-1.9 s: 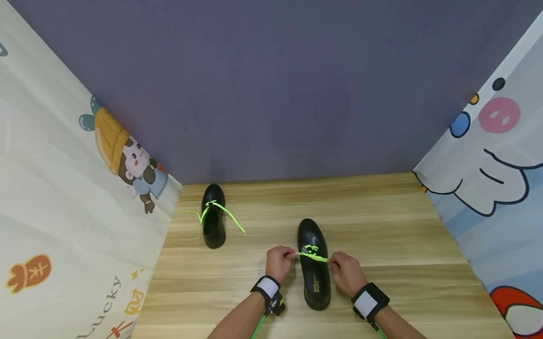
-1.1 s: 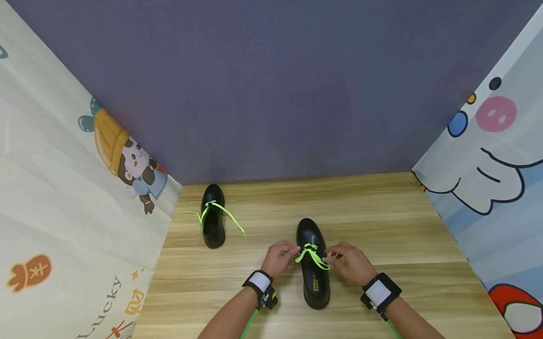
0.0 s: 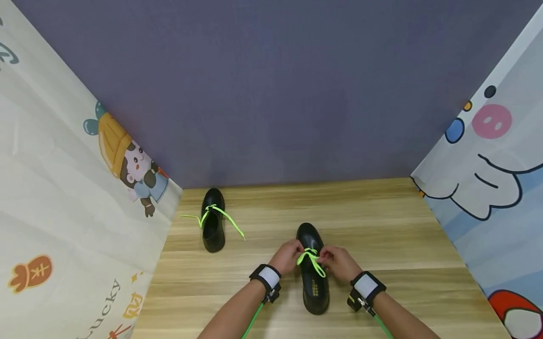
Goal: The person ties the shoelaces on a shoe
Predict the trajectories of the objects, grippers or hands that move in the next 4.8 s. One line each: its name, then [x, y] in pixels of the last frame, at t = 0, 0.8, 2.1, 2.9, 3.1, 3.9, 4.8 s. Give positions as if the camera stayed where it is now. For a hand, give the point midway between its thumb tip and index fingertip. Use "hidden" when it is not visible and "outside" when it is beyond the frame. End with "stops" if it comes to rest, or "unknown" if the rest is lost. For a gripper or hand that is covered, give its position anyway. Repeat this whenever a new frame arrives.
left hand: [306, 256] [298, 254] [310, 247] [302, 253] [300, 255] [303, 253] [303, 236]
right hand: [322, 261] [328, 256] [310, 267] [325, 263] [327, 265] [325, 263] [303, 274]

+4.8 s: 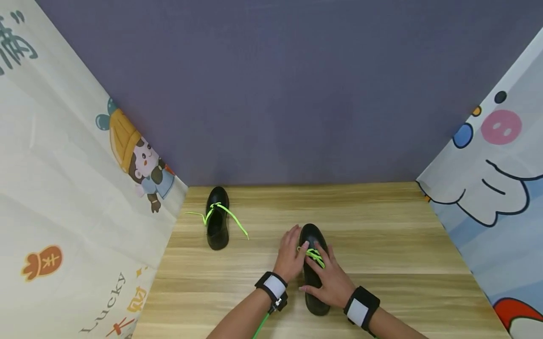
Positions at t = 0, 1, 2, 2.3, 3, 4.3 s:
black leather shoe: [315, 269] [316, 261] [332, 226] [331, 221] [327, 217] [327, 215]
neon green shoelace: [313, 254] [314, 247] [330, 211] [327, 207] stops
left hand: [307, 236] [309, 249] [294, 249] [295, 249] [292, 246] [232, 209]
right hand: [305, 274] [312, 263] [329, 224] [326, 218] [326, 212] [345, 232]

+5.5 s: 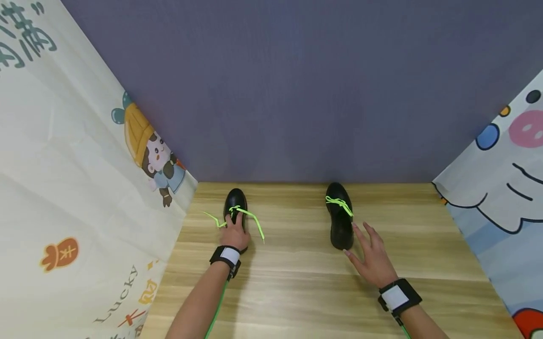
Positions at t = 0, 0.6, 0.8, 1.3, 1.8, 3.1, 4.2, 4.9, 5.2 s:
black leather shoe: [236, 220] [261, 239] [270, 245] [291, 268] [300, 279] stops
neon green shoelace: [236, 209] [261, 225] [270, 232] [291, 253] [301, 265] stops
left hand: [245, 224] [272, 239] [282, 246] [306, 270] [318, 283] [300, 275] [289, 273] [284, 261] [281, 260]
right hand: [354, 242] [346, 244] [343, 245] [341, 248] [341, 249] [317, 275] [329, 276] [329, 264] [334, 264]

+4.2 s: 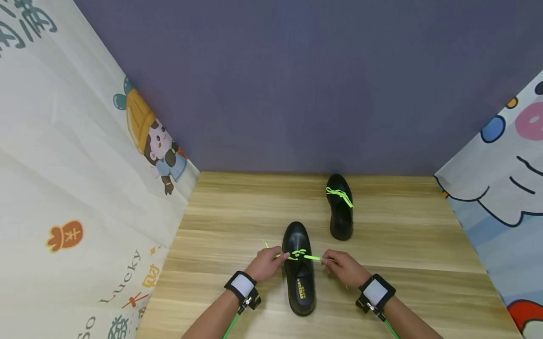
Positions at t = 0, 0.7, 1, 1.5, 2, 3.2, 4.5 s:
left hand: [288, 262] [282, 250] [280, 249] [278, 250] [279, 247] [282, 246] [298, 235]
right hand: [326, 266] [327, 254] [332, 254] [331, 256] [329, 249] [324, 247] [305, 238]

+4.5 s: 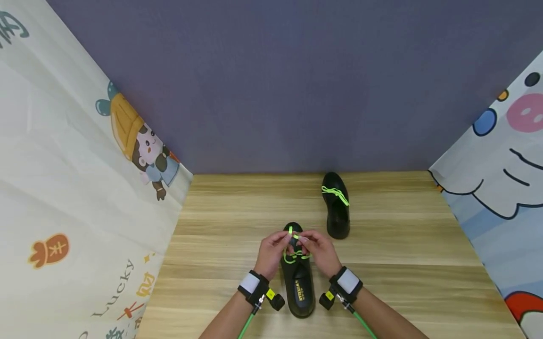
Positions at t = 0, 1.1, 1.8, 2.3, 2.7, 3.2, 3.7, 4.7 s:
neon green shoelace: [295, 248] [294, 250] [295, 252] [296, 255] [297, 251] [296, 254] [297, 255] [295, 262]
left hand: [295, 236] [296, 245] [296, 245] [297, 245] [294, 246] [286, 251] [276, 255] [250, 265]
right hand: [302, 240] [297, 251] [297, 249] [297, 258] [303, 250] [316, 251] [328, 251] [353, 253]

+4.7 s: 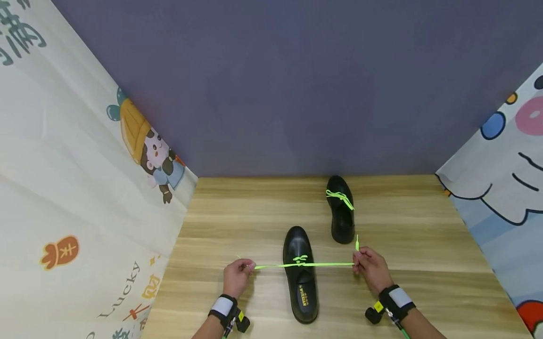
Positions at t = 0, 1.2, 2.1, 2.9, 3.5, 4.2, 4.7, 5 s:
left hand: [255, 267] [297, 263] [293, 258] [298, 246] [301, 250] [302, 253] [301, 248] [299, 247]
right hand: [359, 256] [313, 264] [315, 258] [310, 245] [305, 247] stops

